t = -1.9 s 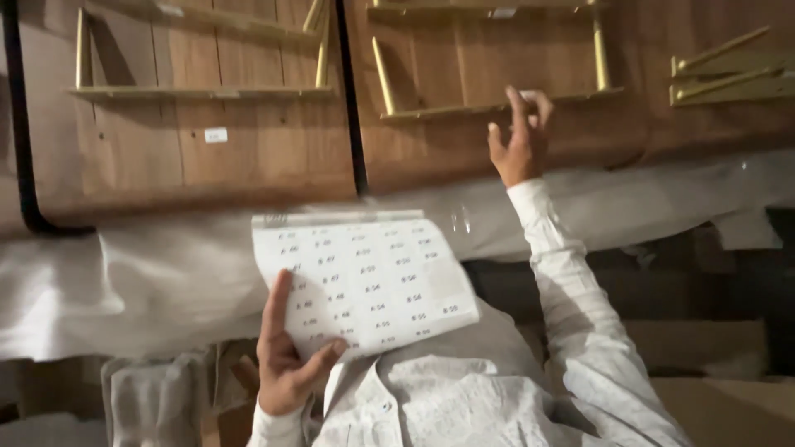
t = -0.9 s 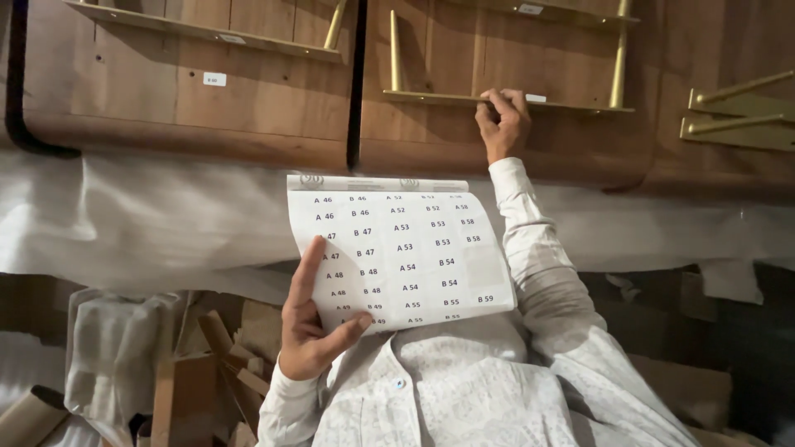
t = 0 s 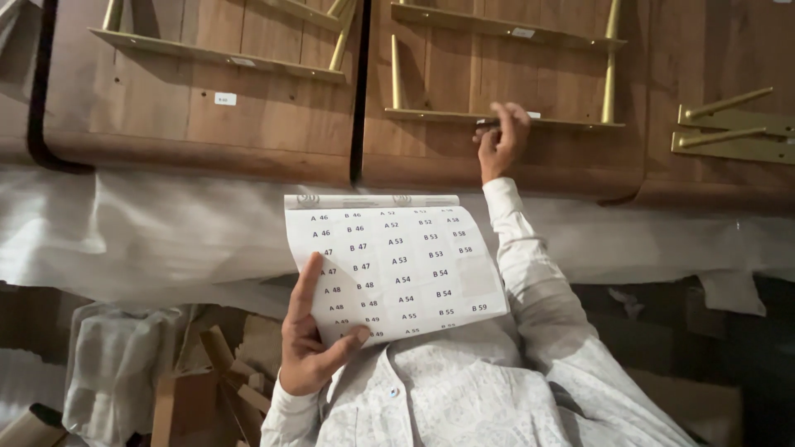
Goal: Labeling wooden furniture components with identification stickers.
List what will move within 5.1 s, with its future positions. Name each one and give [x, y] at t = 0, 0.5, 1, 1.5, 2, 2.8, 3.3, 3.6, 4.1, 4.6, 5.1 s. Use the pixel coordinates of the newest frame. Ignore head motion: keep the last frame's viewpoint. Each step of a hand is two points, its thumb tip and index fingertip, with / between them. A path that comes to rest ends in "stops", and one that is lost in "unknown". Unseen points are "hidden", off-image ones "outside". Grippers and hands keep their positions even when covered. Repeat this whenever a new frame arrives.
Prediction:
bundle of white label sheets: [395, 267] [398, 264] [399, 268] [397, 269] [396, 269] [413, 244] [420, 250] [424, 253] [419, 248] stops
small white sticker: [486, 123] [486, 123] [487, 132] [495, 134] [502, 190] [511, 309] hidden hidden hidden hidden hidden
small white sticker marked B 59: [479, 308] [479, 312] [480, 319] [478, 319] [477, 319] [480, 304] [493, 301] [498, 298] [492, 290] [485, 281] [487, 278]
left hand: [360, 335]/[322, 252] [361, 331]/[327, 247] [358, 332]/[325, 250] [357, 335]/[322, 253] [357, 334]/[323, 250] [380, 300]/[353, 216] [386, 306]/[355, 223] [390, 308]/[356, 225] [389, 309]/[356, 235] [384, 306]/[348, 227] [387, 303]/[354, 225]
right hand: [495, 128]/[492, 110] [474, 138]/[494, 139] [483, 131]/[489, 137] [497, 141]/[504, 147] [503, 201]/[504, 199] [505, 315]/[505, 317] [519, 297]/[515, 290] [541, 270]/[541, 234] [482, 277]/[484, 235] [495, 289]/[492, 261] [490, 285]/[495, 271]

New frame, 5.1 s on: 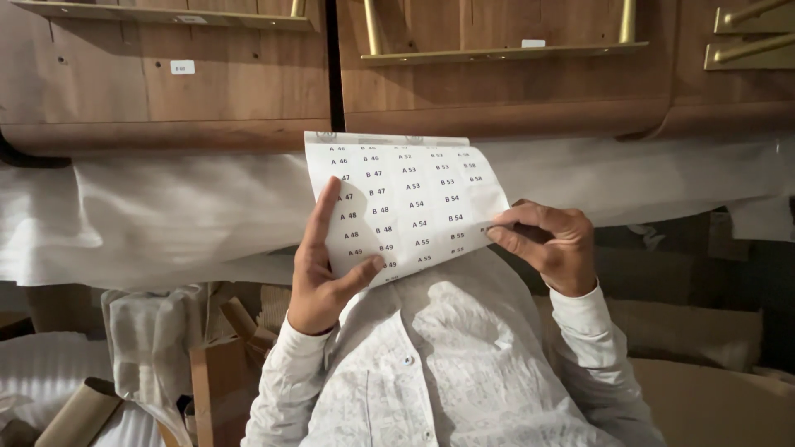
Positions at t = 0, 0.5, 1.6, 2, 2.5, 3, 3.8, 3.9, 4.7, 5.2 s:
bundle of white label sheets: [405, 205] [381, 203] [376, 204] [372, 208] [377, 206] [373, 207] [368, 207] [367, 209] [385, 188] [578, 182]
small white sticker marked B 59: [489, 230] [550, 102] [489, 85] [491, 78] [501, 73] [495, 71] [506, 67] stops
left hand: [380, 264]/[337, 182] [369, 249]/[318, 173] [366, 257]/[306, 189] [362, 258]/[304, 190] [366, 258]/[310, 190] [361, 258]/[307, 190] [353, 256]/[303, 188] [353, 256]/[304, 188] [364, 235]/[328, 162] [552, 232]/[521, 151]
right hand: [493, 237]/[498, 221] [560, 108]/[569, 104] [491, 88]/[501, 86] [491, 80]/[512, 78] [493, 75]/[527, 69] [509, 71]/[510, 66] [518, 73]/[520, 66] [524, 76]/[524, 69] [491, 83]/[495, 51] [643, 148]/[640, 139]

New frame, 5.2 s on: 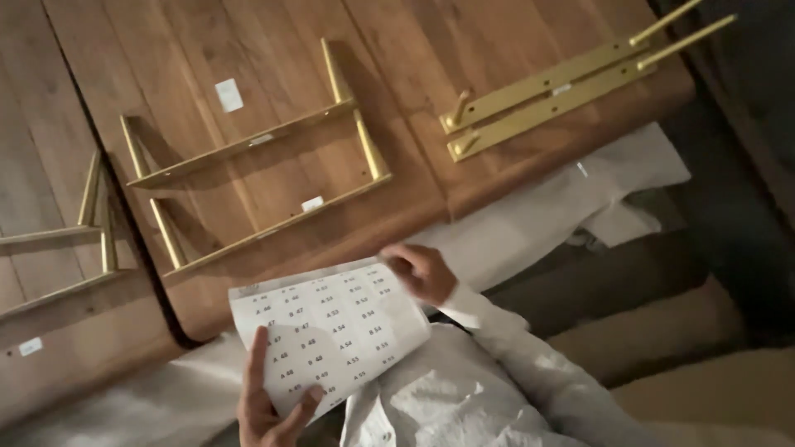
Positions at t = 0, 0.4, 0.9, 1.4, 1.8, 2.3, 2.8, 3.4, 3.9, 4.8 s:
bundle of white label sheets: [330, 329] [441, 282] [502, 241] [549, 215] [549, 218] [548, 223] [537, 213] [565, 178] [557, 175] [587, 152]
gold metal two-legged bracket: [547, 82] [547, 82] [546, 86] [507, 102] [494, 70] [491, 47] [525, 7] stops
gold metal two-legged bracket: [555, 108] [555, 108] [555, 108] [555, 108] [555, 108] [555, 108] [555, 108] [527, 121] [526, 103] [737, 41]
left hand: [318, 390]/[267, 330] [429, 337]/[377, 279] [508, 299]/[441, 252] [587, 270]/[499, 246] [590, 265]/[511, 250] [585, 269]/[503, 254] [584, 260]/[493, 247] [588, 233]/[508, 198] [583, 229]/[499, 195] [593, 225]/[521, 194]
right hand: [387, 265]/[385, 256] [623, 156]/[630, 145] outside outside outside outside outside [640, 3]/[626, 27] [608, 6]/[615, 18] [626, 112]/[581, 113]

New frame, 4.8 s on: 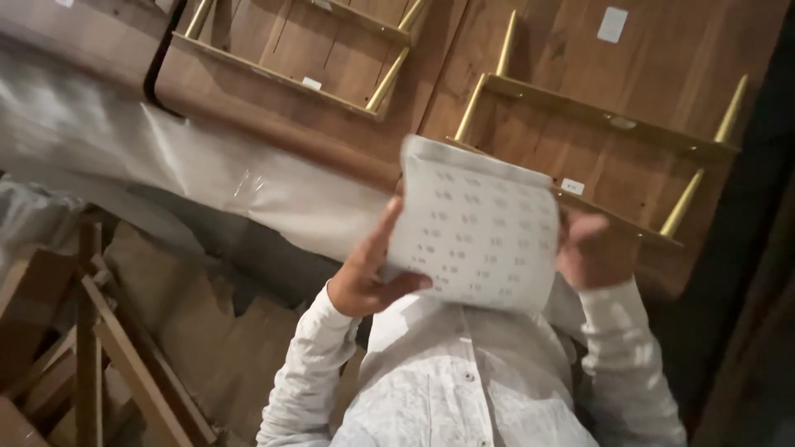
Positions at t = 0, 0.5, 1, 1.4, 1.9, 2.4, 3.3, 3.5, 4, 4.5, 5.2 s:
bundle of white label sheets: [478, 226] [440, 227] [491, 232] [514, 227] [506, 219] [501, 213] [513, 221] [505, 212] [487, 243] [563, 297] [520, 226]
left hand: [427, 284]/[399, 198] [425, 259]/[377, 176] [459, 287]/[432, 202] [463, 280]/[430, 192] [487, 275]/[443, 200] [482, 268]/[441, 196] [432, 211]/[418, 212] [426, 187]/[413, 181] [450, 66]/[457, 56] [419, 298]/[425, 327] [456, 183]/[465, 137]
right hand: [543, 238]/[522, 210] [541, 174]/[532, 146] [547, 190]/[522, 171] [610, 184]/[607, 151] [558, 203]/[568, 153] [562, 221]/[562, 172] [570, 241]/[598, 184] [558, 246]/[598, 196] [532, 280]/[563, 216] [536, 269]/[578, 216] [545, 220]/[552, 189]

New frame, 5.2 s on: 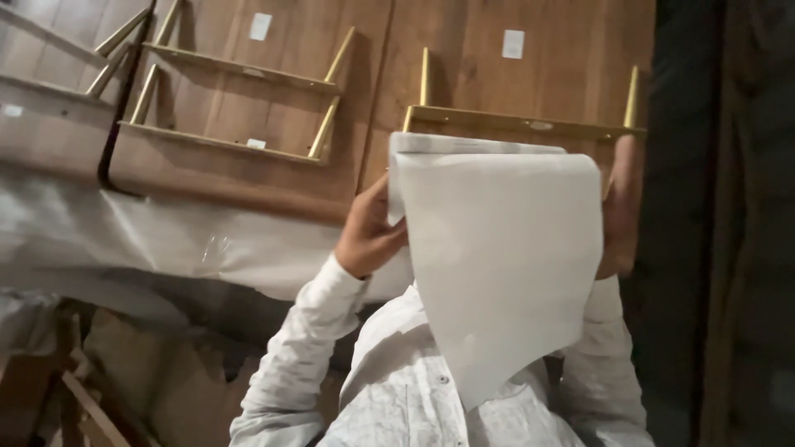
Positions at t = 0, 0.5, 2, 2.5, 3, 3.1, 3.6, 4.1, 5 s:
bundle of white label sheets: [497, 242] [559, 243] [499, 258] [514, 220] [540, 219] [535, 236] [489, 207] [559, 218] [479, 179]
left hand: [419, 213]/[417, 171] [490, 215]/[496, 189] [549, 144]/[556, 65] [386, 277]/[438, 295] [418, 187]/[429, 162] [444, 194]/[442, 175] [422, 129]/[419, 107] [509, 227]/[524, 229] [421, 179]/[422, 150]
right hand: [524, 233]/[524, 204] [537, 201]/[519, 183] [579, 145]/[534, 150] [626, 170]/[593, 171] [618, 206]/[633, 176] [615, 185]/[620, 156] [544, 165]/[536, 153] [540, 185]/[538, 169] [536, 214]/[531, 194]

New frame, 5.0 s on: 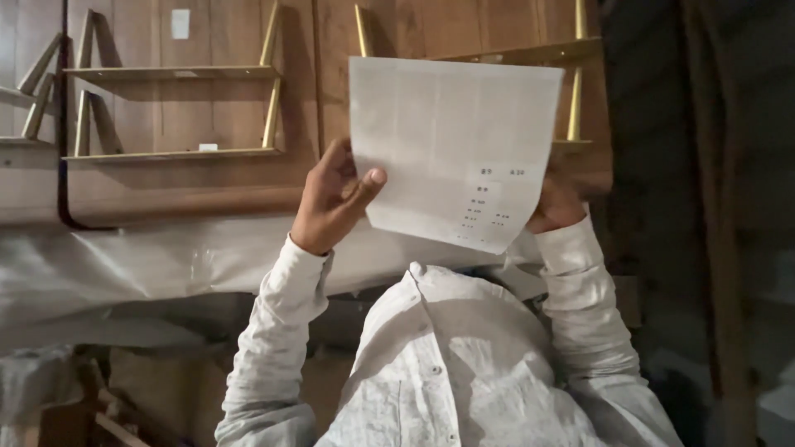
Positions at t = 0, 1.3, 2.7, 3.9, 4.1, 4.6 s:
bundle of white label sheets: [450, 151] [372, 192] [348, 226] [291, 227] [269, 221] [307, 231]
left hand: [382, 175]/[377, 140] [305, 202]/[294, 187] [283, 238]/[272, 225] [230, 247]/[210, 222] [198, 240]/[171, 217] [227, 227]/[220, 195]
right hand: [522, 169]/[512, 148] [453, 167]/[437, 157] [428, 202]/[411, 199] [404, 233]/[384, 227] [398, 240]/[379, 225] [392, 235]/[383, 222]

